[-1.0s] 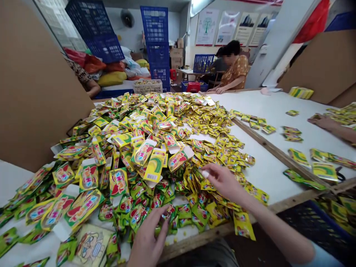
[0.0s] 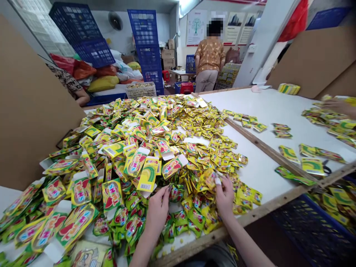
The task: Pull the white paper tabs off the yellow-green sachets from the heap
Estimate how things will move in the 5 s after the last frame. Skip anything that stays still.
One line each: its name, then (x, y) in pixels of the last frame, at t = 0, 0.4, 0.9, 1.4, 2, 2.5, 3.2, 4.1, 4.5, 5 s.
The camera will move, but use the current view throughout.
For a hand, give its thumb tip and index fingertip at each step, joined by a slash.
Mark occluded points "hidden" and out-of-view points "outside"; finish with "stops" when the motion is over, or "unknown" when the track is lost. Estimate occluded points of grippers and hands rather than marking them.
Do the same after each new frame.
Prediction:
yellow sachet: (210, 179) (191, 186) (171, 213) (162, 202) (171, 216) (189, 205) (163, 206) hidden hidden hidden
green sachet: (175, 194) (169, 202) (158, 209) (158, 203) hidden hidden hidden hidden hidden hidden
small yellow-green carton: hidden hidden hidden hidden hidden hidden (161, 232) (221, 154) (237, 133) (237, 133)
yellow-green carton with barcode: (148, 175) (148, 175) (148, 175) (148, 175) (148, 175) (152, 167) (144, 170) stops
left hand: (168, 189)/(172, 187) (165, 200)/(166, 190) (159, 218)/(168, 219) (161, 210)/(162, 197) (173, 220)/(155, 195) (155, 173)/(144, 160) (177, 238)/(177, 220) (177, 214)/(177, 196) (167, 197)/(163, 188) (163, 200)/(162, 188)
right hand: (219, 182)/(216, 178) (200, 186)/(197, 188) (175, 205)/(174, 204) (170, 204)/(169, 206) (172, 214)/(172, 214) (198, 222)/(192, 225) (168, 211)/(161, 209) unknown

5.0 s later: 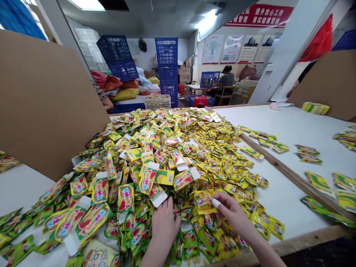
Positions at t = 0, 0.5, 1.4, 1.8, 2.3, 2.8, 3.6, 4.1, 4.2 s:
yellow sachet: (205, 202) (199, 214) (196, 221) (201, 217) (185, 210) (190, 235) hidden hidden hidden
small yellow-green carton: (148, 179) (148, 179) (148, 179) (150, 175) (177, 237) (177, 246) (194, 259) (236, 207) (296, 155)
left hand: (173, 213)/(172, 199) (174, 214)/(180, 211) (171, 210)/(168, 191) (156, 181)/(146, 177) (190, 256)/(189, 238) (191, 255)/(191, 223) outside/(207, 250) (204, 251)/(199, 211) (183, 226)/(188, 211)
right hand: (212, 201)/(211, 203) (205, 210)/(203, 211) (193, 222)/(191, 218) (197, 216)/(197, 215) (186, 215)/(181, 207) (211, 241)/(187, 233) (203, 262)/outside (256, 213)/(247, 215) (270, 186)/(264, 174)

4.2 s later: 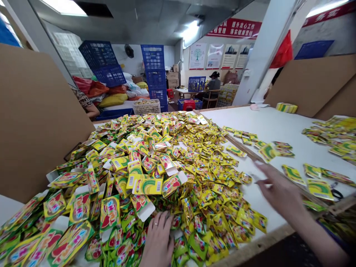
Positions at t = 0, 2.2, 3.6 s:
yellow-green carton with barcode: (148, 186) (151, 237) (188, 255)
left hand: (172, 233)/(177, 217) (163, 227)/(166, 220) outside/(197, 228)
right hand: (249, 183)/(244, 171) (190, 229)/(185, 221) unknown

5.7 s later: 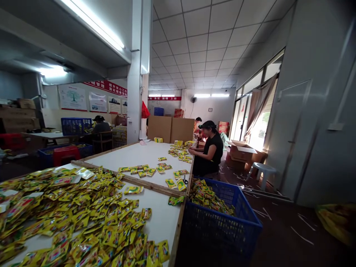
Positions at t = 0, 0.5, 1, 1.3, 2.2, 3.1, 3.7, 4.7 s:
small yellow-green carton: outside outside outside outside hidden hidden (126, 206) (126, 206)

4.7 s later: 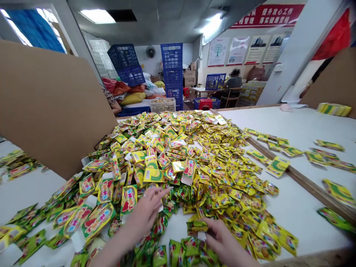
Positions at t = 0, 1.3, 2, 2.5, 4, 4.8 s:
small yellow-green carton: (156, 199) (186, 243) outside hidden hidden hidden
small yellow-green carton: (189, 171) (189, 171) (189, 171) (189, 171) (189, 171) (184, 178)
yellow and green sachets: hidden hidden hidden hidden (205, 231) (234, 216)
left hand: (160, 207)/(173, 195) (197, 256)/(201, 227) outside/(214, 246) (197, 242)/(194, 236) (200, 241)/(203, 238) (187, 185)/(190, 179)
right hand: (195, 235)/(190, 230) (212, 244)/(193, 235) outside (244, 232)/(238, 222) (216, 248)/(200, 230) (232, 217)/(230, 211)

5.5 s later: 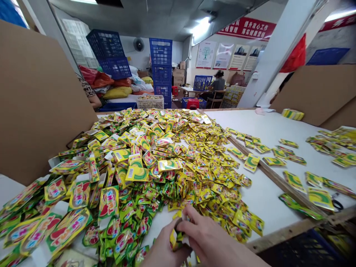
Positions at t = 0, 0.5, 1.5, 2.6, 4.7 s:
small yellow-green carton: (177, 237) (188, 259) (268, 166) stops
green sachet: hidden hidden (152, 214) (159, 220) hidden
left hand: (188, 249)/(194, 225) outside/(191, 221) (147, 210)/(149, 211) (154, 223)/(151, 220) (188, 174)/(186, 169)

